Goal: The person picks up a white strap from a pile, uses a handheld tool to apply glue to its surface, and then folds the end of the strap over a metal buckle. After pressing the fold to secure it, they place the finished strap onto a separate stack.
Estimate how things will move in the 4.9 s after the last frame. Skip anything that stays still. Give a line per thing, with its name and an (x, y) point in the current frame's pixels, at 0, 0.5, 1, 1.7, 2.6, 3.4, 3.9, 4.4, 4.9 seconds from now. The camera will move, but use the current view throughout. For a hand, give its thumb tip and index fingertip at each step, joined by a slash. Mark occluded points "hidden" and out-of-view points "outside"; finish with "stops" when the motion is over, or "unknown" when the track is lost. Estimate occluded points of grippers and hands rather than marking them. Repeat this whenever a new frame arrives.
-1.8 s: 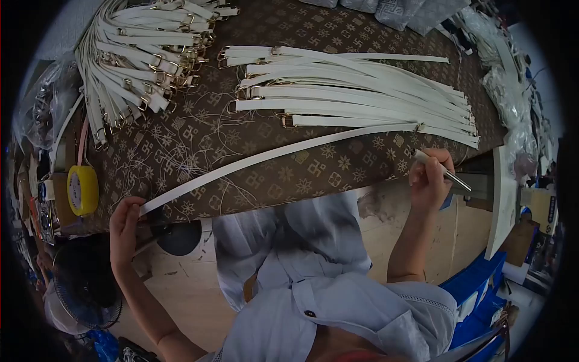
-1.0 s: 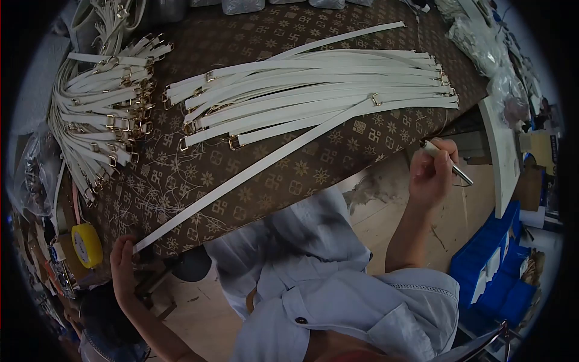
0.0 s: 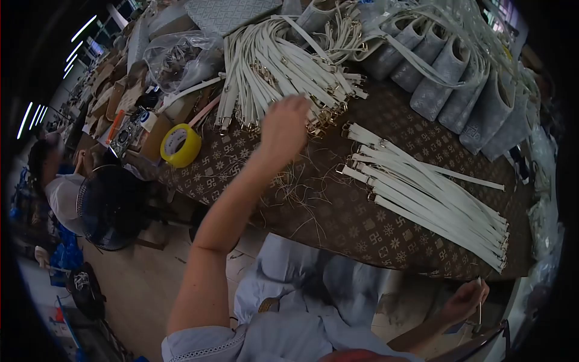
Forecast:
white strap with gold buckles: hidden hidden (280, 139) (347, 232) (362, 223) (353, 229) (348, 230) (350, 224) (354, 225)
metal pen tool with white grip: (480, 303) (479, 295) (477, 285) (488, 286) (445, 250) (434, 255) (422, 262) (427, 233) (427, 234)
left hand: (303, 120)/(308, 108) (271, 105)/(278, 101) (356, 222)/(355, 215) (390, 273)/(389, 261) (337, 225)/(346, 216) (338, 241)/(354, 235) (346, 239)/(356, 231) (356, 234)/(363, 225) (375, 241)/(379, 237)
right hand: (485, 287)/(479, 282) (474, 257)/(483, 251) (465, 269)/(478, 264) (494, 267)/(494, 261) (438, 236)/(440, 232) (423, 243)/(427, 236) (407, 248)/(415, 242) (415, 218)/(416, 214) (412, 220)/(413, 215)

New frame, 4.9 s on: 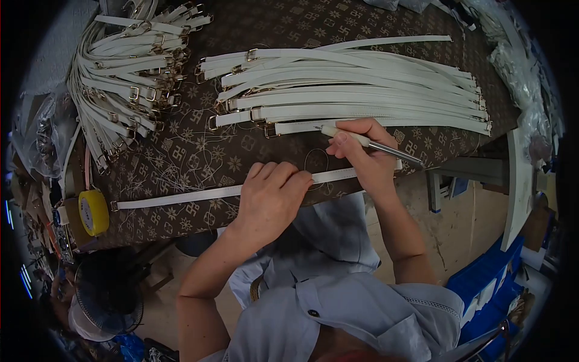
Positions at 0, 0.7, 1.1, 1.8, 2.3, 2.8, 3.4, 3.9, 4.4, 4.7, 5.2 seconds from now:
white strap with gold buckles: (262, 186) (263, 187) (261, 187) (263, 187) (265, 186) (260, 200) (258, 198) (259, 190) stops
metal pen tool with white grip: (372, 144) (372, 143) (372, 143) (374, 143) (374, 144) (380, 147) (381, 149) (351, 152) stops
left hand: (305, 185)/(306, 179) (300, 196)/(282, 182) (299, 195)/(290, 185) (288, 195)/(286, 192) (296, 217)/(293, 210) (279, 208)/(289, 198) (281, 206)/(290, 198) (293, 193)/(297, 181) (295, 182)/(293, 178) (287, 183)/(284, 180) (296, 190)/(295, 187)
right hand: (339, 135)/(338, 127) (341, 134)/(340, 126) (342, 133)/(340, 125) (343, 132)/(342, 125) (344, 134)/(343, 126) (351, 140)/(350, 129) (355, 143)/(356, 129) (318, 146)/(316, 136) stops

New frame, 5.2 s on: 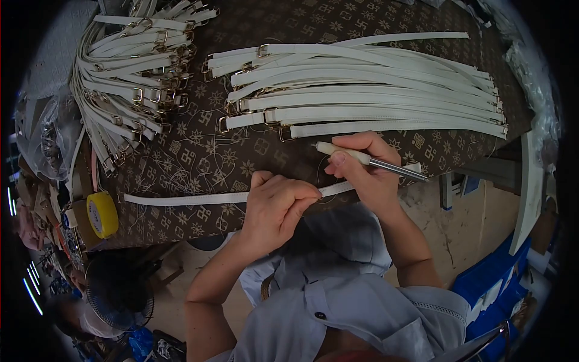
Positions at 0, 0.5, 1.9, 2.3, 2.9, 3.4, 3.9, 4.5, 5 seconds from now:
white strap with gold buckles: (276, 195) (276, 195) (275, 207) (274, 207) (273, 203) (266, 205) (268, 201) (274, 210) (269, 211)
metal pen tool with white grip: (370, 160) (372, 160) (385, 184) (386, 176) (385, 168) (368, 171) (370, 158) (373, 157) (375, 158)
left hand: (312, 198)/(311, 195) (297, 199)/(299, 187) (304, 213)/(306, 193) (307, 215)/(311, 193) (301, 203)/(309, 190) (303, 190)/(304, 183) (310, 194)/(311, 186) (306, 208)/(306, 207) (282, 214)/(280, 206)
right hand: (335, 156)/(334, 143) (337, 154)/(337, 142) (355, 178)/(355, 163) (357, 167)/(354, 154) (357, 156)/(352, 146) (347, 159)/(336, 133) (346, 142)/(330, 129) (349, 141)/(331, 130) (354, 139)/(334, 130)

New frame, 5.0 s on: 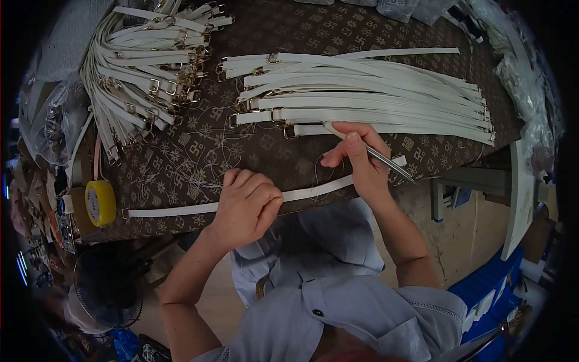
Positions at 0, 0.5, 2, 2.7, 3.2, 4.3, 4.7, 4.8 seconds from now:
white strap with gold buckles: (273, 198) (265, 193) (265, 191) (268, 190) (268, 187) (263, 186) (255, 204) (255, 206)
metal pen tool with white grip: (369, 151) (376, 173) (375, 177) (378, 175) (379, 175) (387, 165) (382, 184) (373, 186)
left hand: (284, 204)/(282, 196) (286, 206)/(297, 193) (279, 199)/(277, 196) (322, 197)/(322, 186) (297, 182)/(287, 181) (303, 186)/(305, 178) (304, 188)/(305, 182) (306, 193)/(308, 185)
right hand: (351, 134)/(333, 127) (365, 164)/(345, 146) (363, 169)/(347, 153) (369, 167)/(350, 149) (371, 165)/(352, 149) (378, 154)/(362, 135) (351, 169)/(351, 163) (342, 177)/(345, 175)

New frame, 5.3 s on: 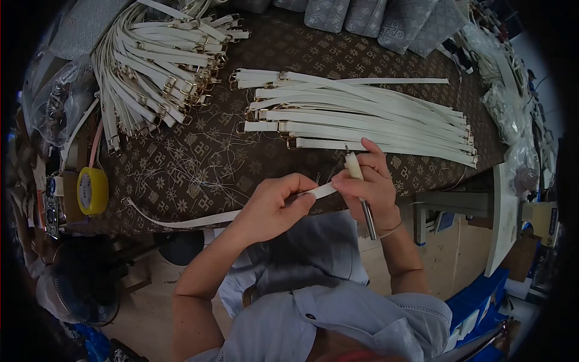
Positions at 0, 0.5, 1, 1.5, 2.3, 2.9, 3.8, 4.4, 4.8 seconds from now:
white strap with gold buckles: (258, 210) (256, 213) (257, 218) (257, 219) (256, 203) (255, 196) (259, 207) (266, 214) (270, 219)
metal pen tool with white grip: (361, 195) (365, 201) (372, 196) (352, 206) (371, 213) (380, 211) (358, 217) (361, 223) (360, 224)
left hand: (311, 199)/(313, 192) (309, 198)/(311, 195) (314, 199)/(311, 192) (316, 199)/(313, 193) (308, 196)/(309, 189) (292, 196)/(293, 197) (297, 204)/(291, 205) (311, 224)/(304, 216) (300, 226)/(292, 219)
right hand: (335, 186)/(332, 185) (344, 184)/(342, 188) (339, 192)/(353, 182) (330, 195)/(332, 202) (338, 208)/(349, 216) (346, 202)/(355, 212) (321, 223)/(338, 206) (329, 221)/(336, 217) (329, 223)/(335, 220)

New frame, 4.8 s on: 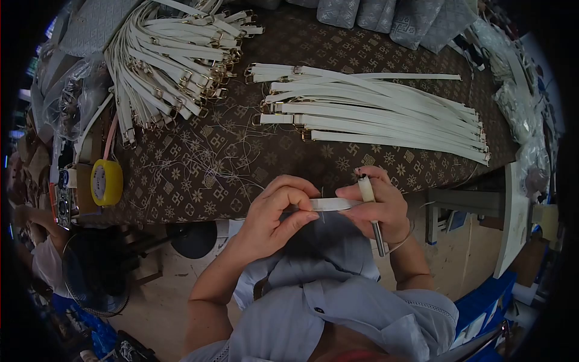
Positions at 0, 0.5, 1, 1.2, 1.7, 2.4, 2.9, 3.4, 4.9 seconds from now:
white strap with gold buckles: (285, 208) (278, 208) (291, 207) (289, 205) (296, 215) (294, 197) (265, 162) (276, 181) (270, 182)
metal pen tool with white grip: (373, 214) (372, 213) (372, 208) (383, 205) (365, 219) (396, 210) (409, 193) (368, 178) (353, 200)
left hand: (314, 215)/(306, 209) (282, 184)/(275, 181) (311, 211)/(310, 186) (314, 205)/(314, 191) (323, 215)/(322, 213) (306, 191)/(304, 191) (292, 165)/(289, 163) (291, 187)/(290, 172) (302, 184)/(302, 178)
right hand: (342, 213)/(349, 210) (342, 210)/(346, 208) (339, 207)/(348, 202) (345, 200)/(357, 198) (336, 212)/(335, 212) (353, 208)/(376, 211) (385, 183)/(390, 164) (350, 153)/(341, 143) (330, 196)/(330, 176)

